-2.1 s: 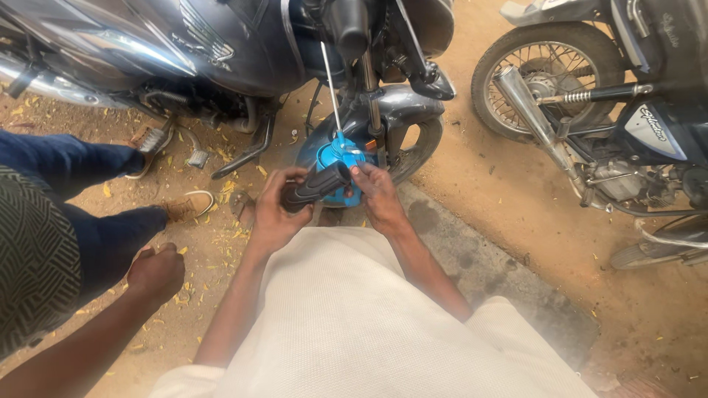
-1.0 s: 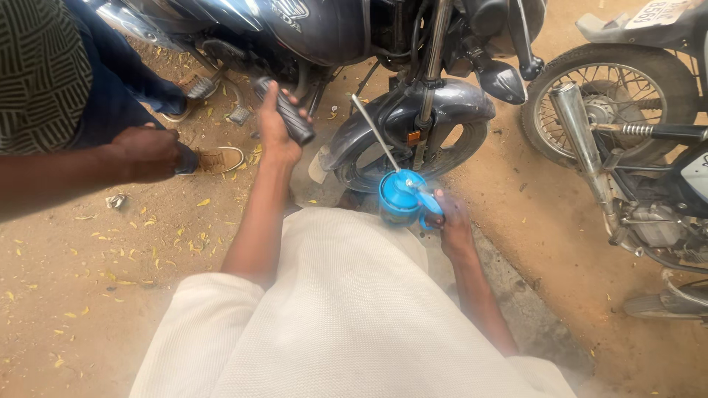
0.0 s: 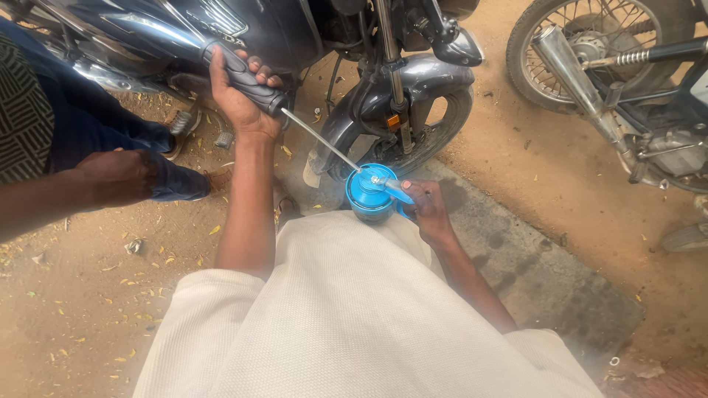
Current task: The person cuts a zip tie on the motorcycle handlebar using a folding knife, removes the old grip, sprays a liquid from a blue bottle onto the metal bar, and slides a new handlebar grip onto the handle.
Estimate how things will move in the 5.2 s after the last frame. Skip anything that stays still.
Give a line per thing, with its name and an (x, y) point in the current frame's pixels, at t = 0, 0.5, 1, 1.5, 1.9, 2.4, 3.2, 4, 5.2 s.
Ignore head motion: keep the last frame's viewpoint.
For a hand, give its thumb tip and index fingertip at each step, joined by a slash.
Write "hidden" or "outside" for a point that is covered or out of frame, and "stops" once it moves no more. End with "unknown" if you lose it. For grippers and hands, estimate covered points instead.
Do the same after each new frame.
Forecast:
black rubber handlebar grip: (246, 80) (235, 70) (226, 56) (246, 61) (294, 77) (312, 77) (316, 75) (313, 73) (320, 76)
blue oil can with long spout: (372, 191) (369, 191) (370, 188) (381, 194) (408, 206) (410, 212) (406, 209) (409, 207) (412, 207)
left hand: (212, 55)/(240, 58) (197, 45)/(231, 47) (186, 31)/(223, 34) (214, 36)/(249, 41) (265, 49)/(295, 56) (290, 48)/(317, 55) (294, 46)/(319, 56) (290, 46)/(317, 55) (299, 49)/(323, 60)
right hand: (405, 184)/(400, 192) (394, 183)/(384, 200) (392, 185)/(381, 200) (399, 191)/(390, 208) (425, 206)/(414, 214) (430, 213)/(416, 225) (427, 209)/(417, 216) (433, 208)/(418, 212) (434, 207)/(417, 214)

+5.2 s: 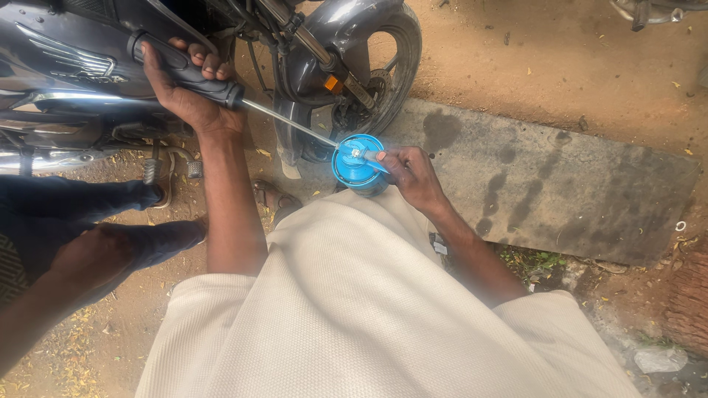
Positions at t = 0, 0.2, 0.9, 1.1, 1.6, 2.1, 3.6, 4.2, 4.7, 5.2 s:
black rubber handlebar grip: (186, 70) (183, 66) (201, 94) (173, 130) (157, 209) (149, 220) (143, 239) (150, 230) (126, 213) (128, 185)
blue oil can with long spout: (361, 163) (356, 160) (368, 167) (365, 167) (74, 63) outside outside hidden hidden hidden
patterned cloth rag: hidden hidden hidden hidden outside outside outside outside outside (47, 159)
left hand: (142, 51)/(179, 49) (141, 48)/(179, 45) (162, 76)/(190, 72) (137, 118)/(163, 111) (129, 200)/(150, 192) (125, 205)/(146, 199) (116, 230)/(136, 223) (125, 220)/(142, 215) (109, 196)/(123, 197) (120, 165)/(133, 161)
right hand: (380, 154)/(373, 166) (378, 153)/(376, 165) (401, 155)/(408, 176) (397, 143)/(406, 168) (97, 42)/(109, 47) outside outside outside outside (136, 128)/(117, 115)

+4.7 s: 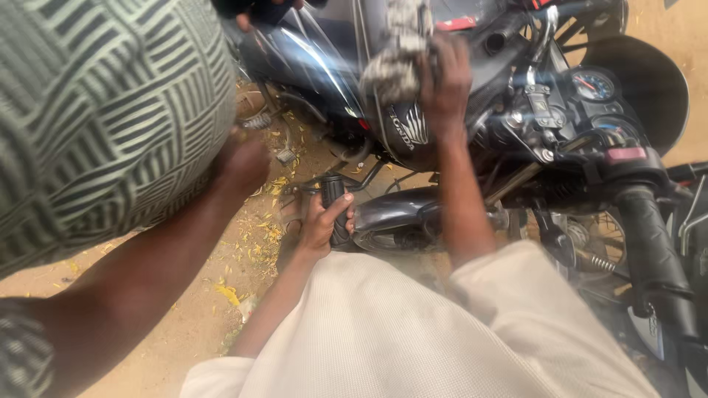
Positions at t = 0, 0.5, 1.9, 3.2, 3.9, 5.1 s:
black rubber handlebar grip: (336, 210) (374, 211) (329, 202) (339, 193) (350, 197) (342, 248)
patterned cloth rag: (398, 57) (393, 177) (470, 161) (426, 46) (467, 72) (467, 72)
left hand: (349, 196)/(343, 197) (392, 203)/(393, 204) (341, 187)/(338, 186) (350, 180)/(344, 181) (356, 184)/(355, 180) (359, 232)/(356, 230)
right hand: (424, 55)/(431, 44) (403, 182)/(404, 164) (474, 159)/(493, 128) (425, 55)/(437, 12) (355, 234)/(360, 226) (387, 307)/(370, 267)

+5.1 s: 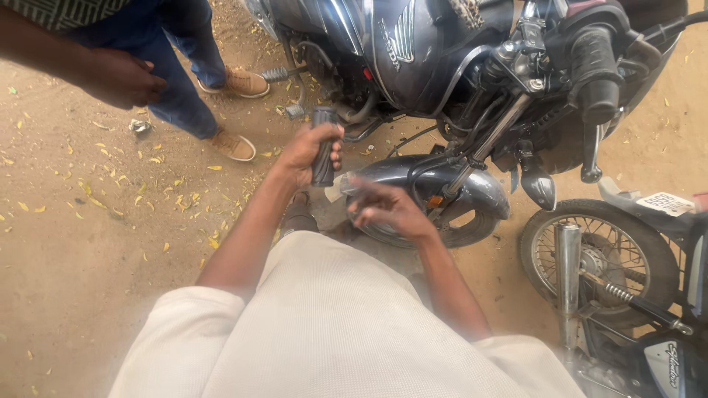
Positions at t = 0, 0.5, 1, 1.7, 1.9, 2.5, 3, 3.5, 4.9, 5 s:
black rubber handlebar grip: (323, 147) (367, 184) (390, 155) (414, 163) (416, 173) (431, 213) (443, 202) (452, 156) (460, 3) outside
left hand: (341, 131)/(339, 133) (366, 209)/(374, 197) (389, 165)/(386, 164) (409, 180)/(423, 183) (417, 183)/(422, 184) (426, 225)/(432, 232) (429, 210)/(444, 225) (490, 157)/(470, 159) (471, 8)/outside (471, 3)/outside
right hand: (358, 217)/(348, 176) (388, 220)/(391, 211) (375, 201)/(380, 207) (375, 220)/(382, 219) (368, 217)/(372, 217) (372, 225)/(380, 215) (403, 226)/(402, 216) (413, 241)/(449, 204) (457, 41)/(469, 38) (451, 56)/(460, 51)

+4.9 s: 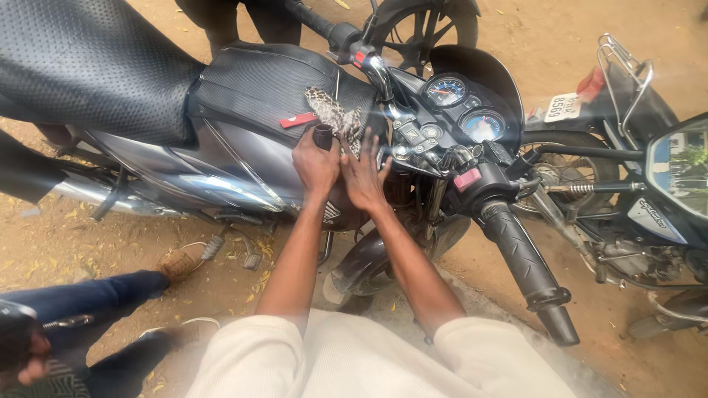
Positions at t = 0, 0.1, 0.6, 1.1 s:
black rubber handlebar grip: (322, 139) (320, 138) (318, 136) (279, 148)
left hand: (334, 138)/(324, 131) (331, 135)/(322, 127) (332, 133)/(323, 128) (306, 138)/(295, 137)
right hand: (342, 160)/(342, 140) (347, 172)/(345, 153) (345, 138)/(344, 135) (342, 157)/(349, 159)

